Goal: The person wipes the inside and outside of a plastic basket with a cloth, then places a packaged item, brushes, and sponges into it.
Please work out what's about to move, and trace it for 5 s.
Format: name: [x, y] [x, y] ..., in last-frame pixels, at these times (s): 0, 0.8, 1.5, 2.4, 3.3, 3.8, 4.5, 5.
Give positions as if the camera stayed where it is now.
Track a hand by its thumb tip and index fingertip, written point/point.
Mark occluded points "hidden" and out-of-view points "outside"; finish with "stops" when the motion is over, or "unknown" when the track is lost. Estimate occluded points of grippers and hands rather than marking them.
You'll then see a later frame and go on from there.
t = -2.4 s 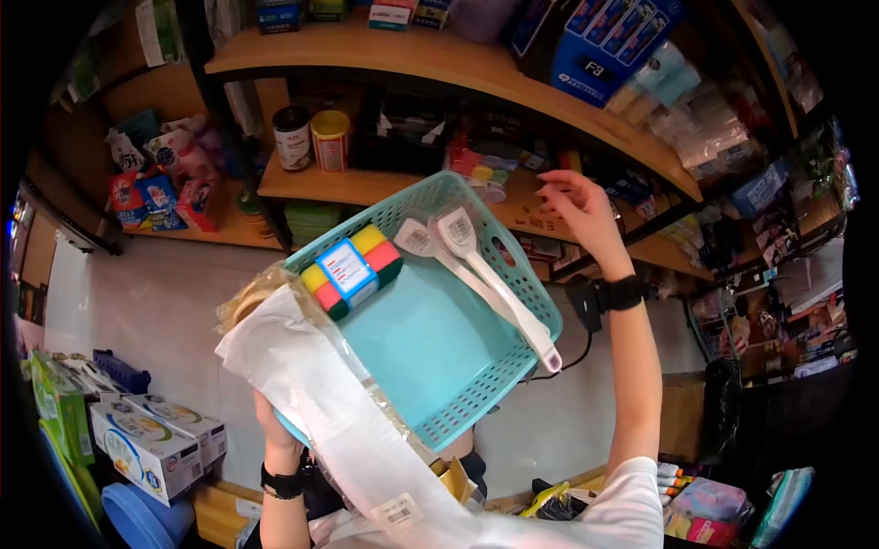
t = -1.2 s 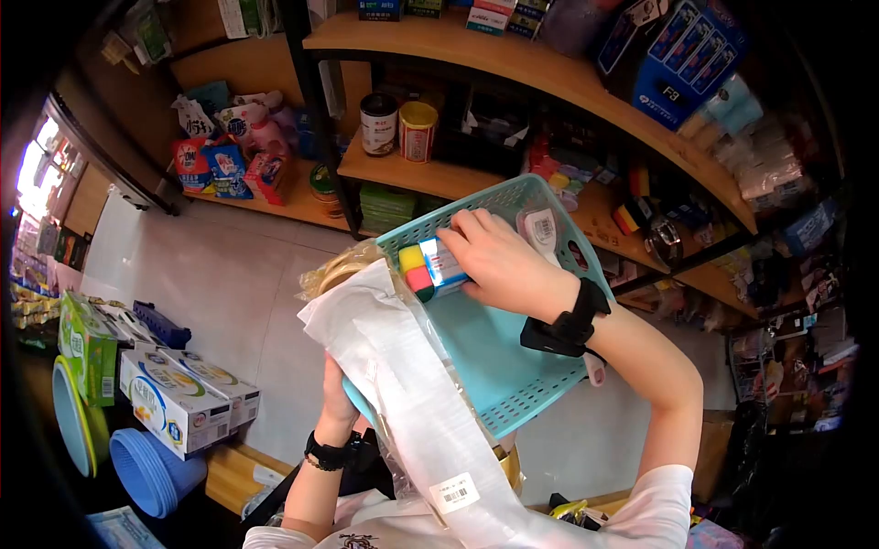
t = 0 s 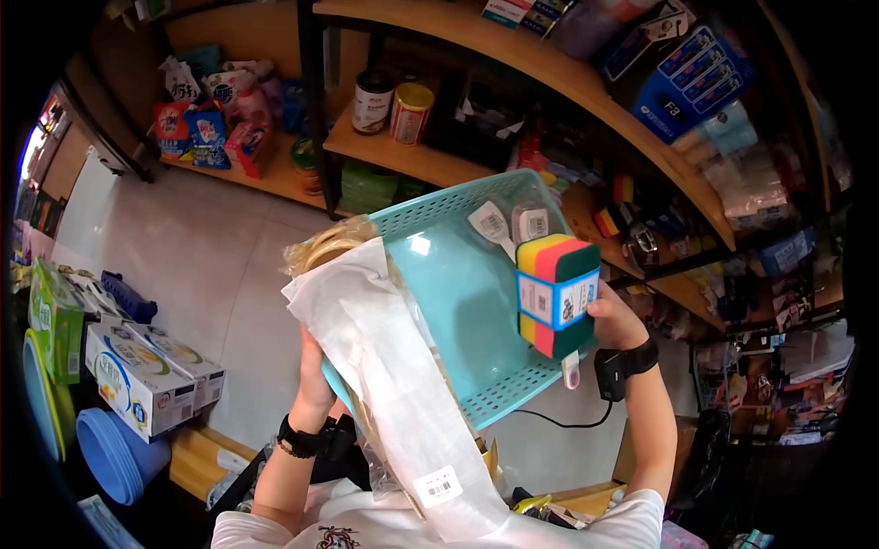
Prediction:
turquoise plastic basket: [446, 305] [450, 302] [456, 296] [451, 299] [452, 302] [465, 295] [471, 288] [466, 294]
long white packaged item: [391, 377] [388, 375] [376, 381] [390, 377] [393, 379] [383, 380] [369, 388] [374, 388]
multicolored sponge pack: [558, 295] [577, 271] [585, 242] [586, 216] stops
pair of white long-handled brushes: [529, 240] [532, 283] [534, 282] [532, 283] [474, 349] [460, 350] [448, 360] [443, 359]
pale green brush with yellow bristles: hidden [520, 311] [519, 305] [518, 307] [457, 274] [472, 300] [460, 299] [462, 290]
left hand: [306, 322]/[337, 298] [302, 324]/[340, 299] [298, 332]/[330, 306] [304, 335]/[334, 310] [305, 333]/[338, 305] [302, 336]/[337, 310] [294, 338]/[331, 313] [298, 340]/[328, 314]
right hand: [588, 307]/[555, 269] [601, 288]/[585, 251] [590, 241]/[605, 238] [513, 316]/[522, 290] [459, 393]/[470, 354] [452, 366]/[461, 319] [468, 390]/[458, 362] [461, 279]/[476, 249]

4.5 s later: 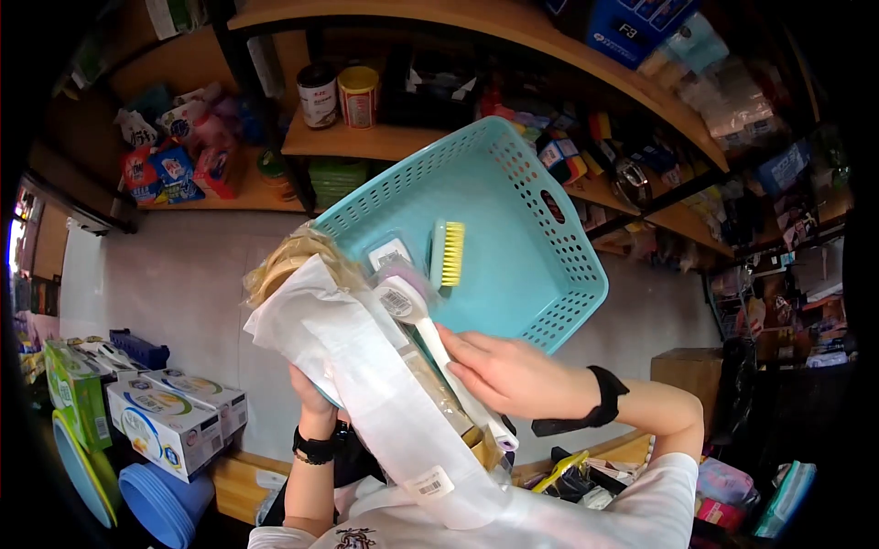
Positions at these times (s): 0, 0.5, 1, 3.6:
multicolored sponge pack: [560, 159] [560, 159] [560, 159] [615, 159]
pale green brush with yellow bristles: [442, 274] [439, 265] [478, 233] hidden
right hand: [458, 371]/[444, 343] [434, 255]/[446, 219] [479, 187]/[475, 138] [626, 189]/[642, 157]

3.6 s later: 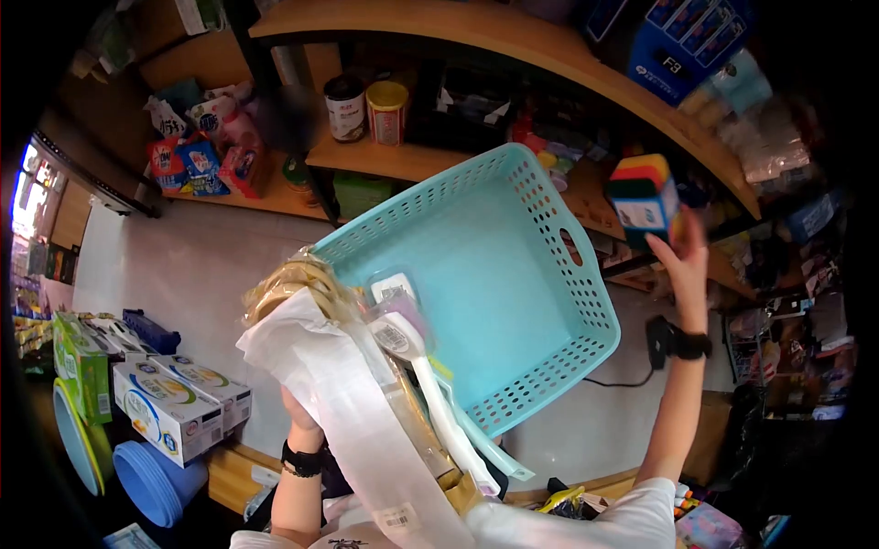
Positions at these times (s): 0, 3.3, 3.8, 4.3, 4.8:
long white packaged item: hidden hidden hidden [356, 389] [373, 395]
multicolored sponge pack: [646, 200] hidden hidden [463, 230] [460, 230]
multicolored sponge pack: hidden hidden hidden [668, 242] [561, 252]
right hand: [653, 239]/[673, 204] [620, 157]/[626, 142] [631, 160]/[640, 142] [669, 284]/[709, 241] [573, 308]/[605, 244]

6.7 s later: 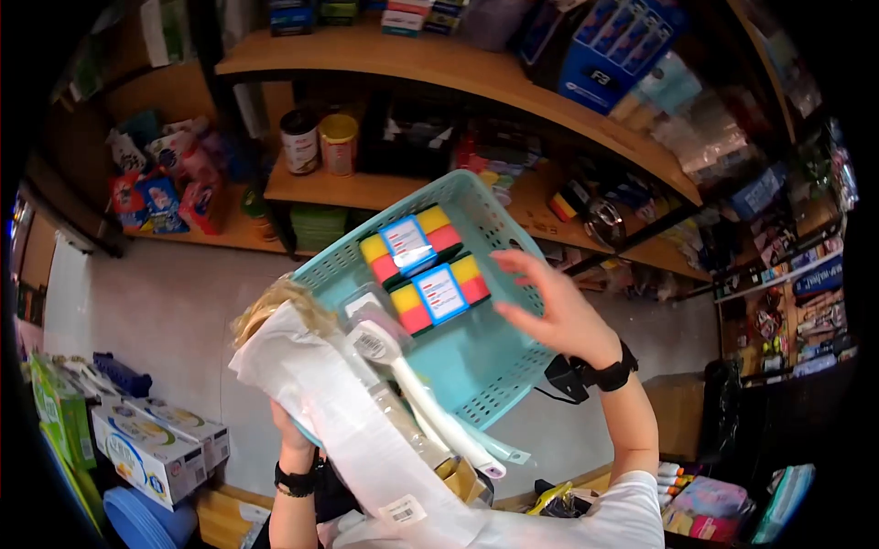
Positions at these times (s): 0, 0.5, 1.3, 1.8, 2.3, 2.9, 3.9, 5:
long white packaged item: [343, 419] hidden hidden [347, 412] [356, 412] [361, 411] [365, 416] [351, 421]
multicolored sponge pack: [569, 202] [568, 202] [574, 190] [491, 245] [494, 244] [484, 241] [467, 222] [474, 224]
right hand: [510, 303]/[506, 257] [560, 208]/[580, 194] [617, 198]/[601, 178] [534, 273]/[527, 229] [531, 267]/[520, 228] [517, 266]/[508, 222] [493, 270]/[478, 223] [511, 318]/[501, 291]

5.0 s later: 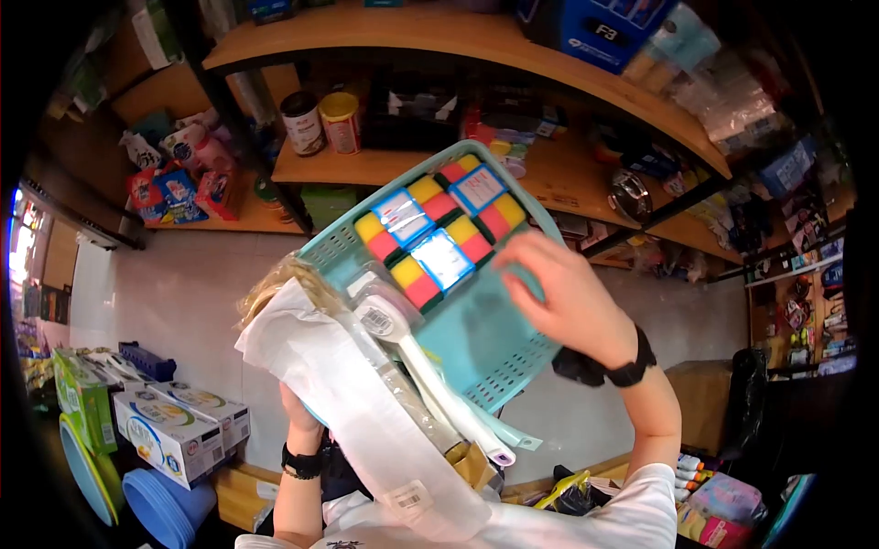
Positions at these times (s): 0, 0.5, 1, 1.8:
multicolored sponge pack: [439, 261] [442, 261] [452, 271] [453, 274]
pale green brush with yellow bristles: [481, 414] [482, 429] [478, 444] hidden
right hand: [508, 295]/[499, 265] [417, 405]/[409, 353] [411, 420]/[397, 375] [420, 391]/[429, 361]

